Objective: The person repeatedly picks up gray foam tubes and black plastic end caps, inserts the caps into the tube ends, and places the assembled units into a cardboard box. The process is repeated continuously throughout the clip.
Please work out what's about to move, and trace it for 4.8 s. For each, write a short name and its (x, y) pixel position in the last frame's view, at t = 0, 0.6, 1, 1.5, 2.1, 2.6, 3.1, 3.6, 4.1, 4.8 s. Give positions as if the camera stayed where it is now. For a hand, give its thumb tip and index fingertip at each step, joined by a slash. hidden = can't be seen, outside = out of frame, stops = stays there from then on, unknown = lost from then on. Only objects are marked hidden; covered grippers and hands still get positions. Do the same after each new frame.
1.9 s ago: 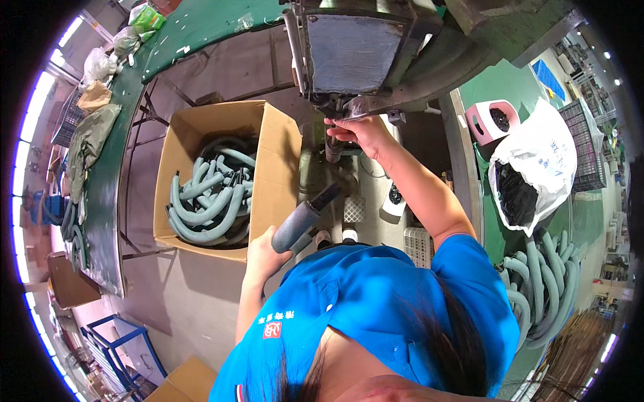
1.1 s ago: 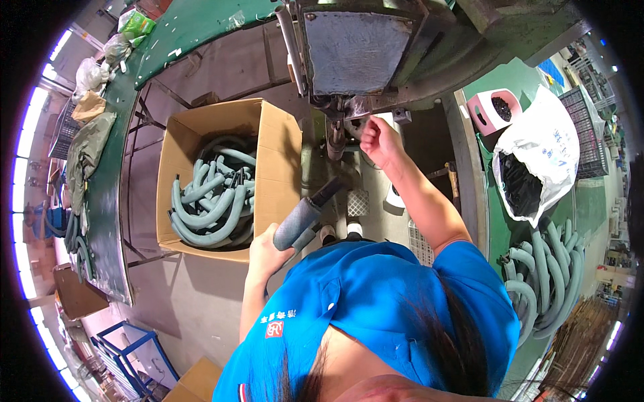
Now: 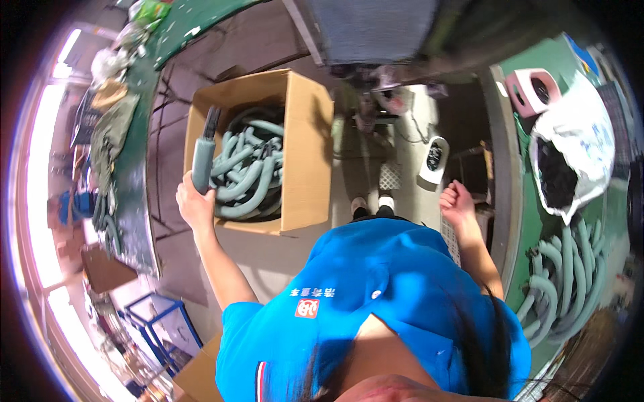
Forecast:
gray curved foam tube: (550, 300) (550, 300) (557, 318) (538, 321) (450, 189) (432, 195) (429, 188) (395, 189) (347, 165) (322, 121)
black plastic end cap: hidden hidden hidden hidden hidden (539, 162) (477, 180) (456, 213) (409, 181) (366, 99)
left hand: (207, 190)/(191, 172) (310, 188)/(314, 175) (345, 188)/(353, 176) (495, 215)/(492, 236) (429, 204)/(430, 178) (411, 212)/(409, 186) (397, 217)/(405, 187) (380, 243)/(393, 221) (358, 201)/(364, 184) (333, 126)/(333, 103)
right hand: (454, 179)/(455, 188) (534, 280)/(540, 284) (540, 276)/(536, 287) (473, 234)/(487, 224) (542, 178)/(541, 182) (530, 156)/(530, 152) (493, 185)/(476, 180) (469, 193)/(446, 201) (421, 152)/(424, 173) (381, 75)/(382, 68)

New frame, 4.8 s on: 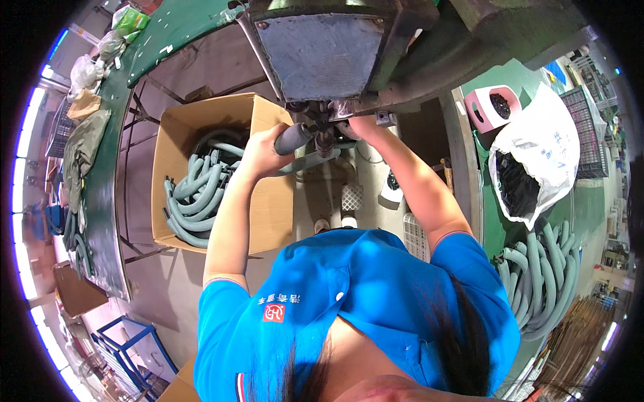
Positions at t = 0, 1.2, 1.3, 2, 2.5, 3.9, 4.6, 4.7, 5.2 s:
gray curved foam tube: (279, 151) (277, 159) (276, 159) (243, 219) (252, 221) (320, 226) (354, 257) (392, 266) (402, 272)
black plastic end cap: (322, 126) (337, 120) (337, 119) (297, 182) (302, 183) (310, 204) (320, 180) (322, 176) (331, 155)
left hand: (290, 153)/(290, 131) (293, 154)/(294, 125) (293, 152)/(293, 123) (255, 222)/(253, 207) (264, 223)/(262, 211) (311, 226)/(305, 213) (403, 228)/(394, 142) (396, 228)/(391, 144) (452, 278)/(451, 223)
right hand: (338, 101)/(340, 94) (380, 164)/(374, 151) (381, 164)/(375, 152) (334, 115)/(329, 110) (326, 113)/(318, 110) (396, 209)/(375, 225) (368, 268)/(363, 250) (362, 261)/(359, 246) (361, 259)/(360, 245)

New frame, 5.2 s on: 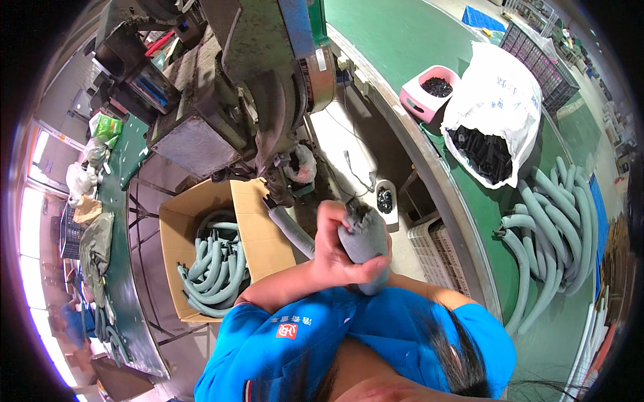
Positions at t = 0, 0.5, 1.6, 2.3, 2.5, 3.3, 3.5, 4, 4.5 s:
gray curved foam tube: (370, 281) (341, 259) (327, 277) (311, 295) (306, 296) (302, 302) (291, 291) (274, 261) (265, 261)
black plastic end cap: (270, 202) hidden (352, 196) (313, 203) (311, 204) (308, 208) (307, 207) (306, 206) hidden
black plastic end cap: hidden hidden (413, 183) (343, 222) (339, 221) (324, 229) (310, 217) (279, 179) (276, 182)
left hand: (383, 267)/(351, 218) (347, 227)/(336, 202) (346, 277)/(355, 244) (329, 295)/(342, 246) (322, 295)/(336, 246) (316, 302)/(332, 254) (294, 274)/(314, 246) (261, 222)/(280, 196) (260, 219)/(277, 202)
right hand: (348, 284)/(343, 271) (344, 280)/(340, 266) (420, 164)/(409, 176) (349, 191)/(337, 214) (348, 192)/(337, 214) (317, 211)/(316, 233) (305, 191)/(308, 202) (278, 156)/(277, 150) (276, 156)/(280, 148)

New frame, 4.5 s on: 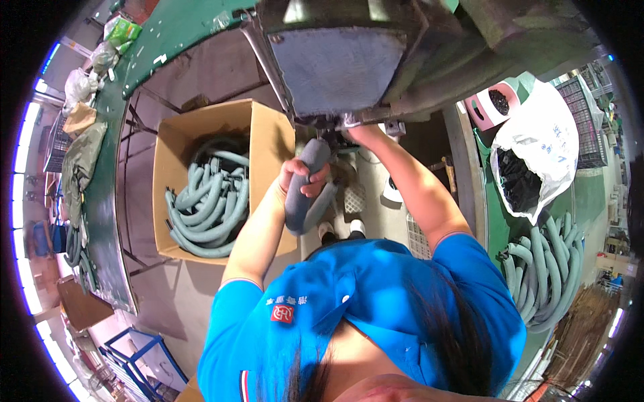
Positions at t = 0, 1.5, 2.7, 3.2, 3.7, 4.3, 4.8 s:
gray curved foam tube: (296, 223) (273, 242) (255, 289) (258, 295) (258, 299) (264, 296) (266, 299)
black plastic end cap: hidden (324, 204) (282, 214) (272, 218) (268, 226) (281, 224) (279, 226)
black plastic end cap: (330, 135) (331, 155) (243, 204) (245, 213) (242, 221) (258, 216) (260, 220)
left hand: (303, 174)/(327, 159) (290, 198)/(306, 195) (237, 261)/(249, 255) (243, 272)/(255, 267) (244, 276)/(254, 272) (253, 274)/(266, 265) (258, 277)/(271, 263)
right hand: (336, 105)/(340, 97) (395, 181)/(380, 173) (348, 126)/(342, 125) (343, 112)/(346, 110) (364, 110)/(354, 114) (348, 115)/(341, 101) (332, 120)/(322, 106)

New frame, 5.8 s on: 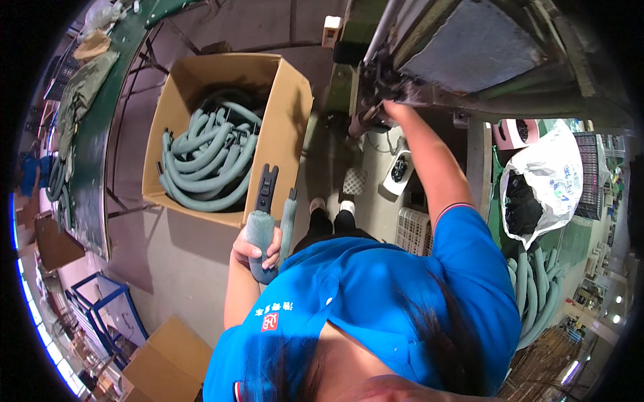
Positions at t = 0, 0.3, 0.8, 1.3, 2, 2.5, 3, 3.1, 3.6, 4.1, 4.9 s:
gray curved foam tube: (264, 275) (265, 271) (269, 265) (270, 269) (274, 267) (166, 237) (216, 197) (240, 204) (237, 215) (173, 194) hidden
gray curved foam tube: (500, 304) (500, 304) (500, 304) (500, 304) (500, 304) (500, 304) (500, 304) (500, 304) (500, 304) (500, 304) (488, 297)
black plastic end cap: (293, 193) (297, 189) (312, 183) (308, 187) (313, 188) (155, 109) (261, 91) (304, 116) (297, 129) hidden hidden
black plastic end cap: (266, 188) (270, 180) (284, 175) (280, 178) (288, 172) (139, 136) (345, 209) (332, 228) hidden hidden hidden
left hand: (256, 253)/(268, 248) (256, 247)/(272, 234) (264, 240)/(282, 225) (263, 245)/(281, 229) (270, 240)/(295, 202) (169, 222)/(167, 155) (302, 247)/(318, 217) (306, 255)/(313, 229) (314, 254)/(315, 239) (226, 177)/(218, 144) (330, 197)/(338, 181)
right hand: (378, 88)/(383, 81) (392, 82)/(394, 80) (402, 87)/(397, 85) (390, 95)/(386, 86) (418, 114)/(414, 110) (433, 173)/(433, 170) (361, 166)/(338, 158) (343, 200)/(306, 195) (330, 221)/(307, 215) (410, 211)/(407, 206) (475, 297)/(485, 291)

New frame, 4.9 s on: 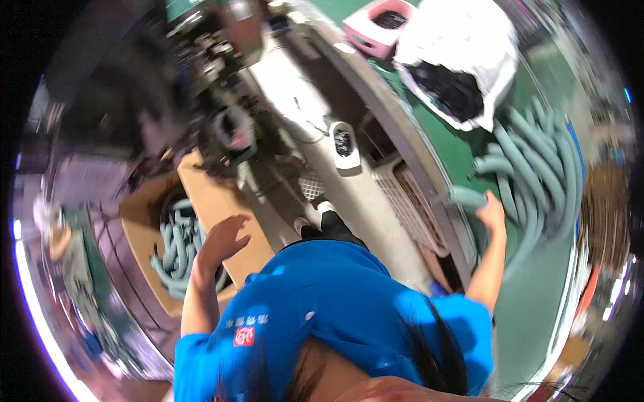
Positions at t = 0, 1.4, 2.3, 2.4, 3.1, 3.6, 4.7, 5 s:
gray curved foam tube: (485, 205) (229, 213) (198, 274) (198, 276) (164, 285) (120, 252) (133, 246) (123, 266)
black plastic end cap: hidden hidden (311, 221) (314, 229) (272, 217) (212, 148) (224, 147) (217, 142)
left hand: (247, 238)/(246, 221) (277, 226)/(268, 206) (270, 272)/(260, 252) (271, 275)/(262, 255) (241, 255)/(234, 243) (191, 191)/(183, 183) (200, 194)/(196, 184) (193, 194)/(186, 180)
right hand: (478, 211)/(485, 198) (436, 93)/(443, 100) (315, 215)/(308, 216) (313, 216)/(308, 218) (261, 193)/(284, 200) (215, 118)/(215, 110) (231, 122)/(232, 113) (229, 122)/(233, 124)

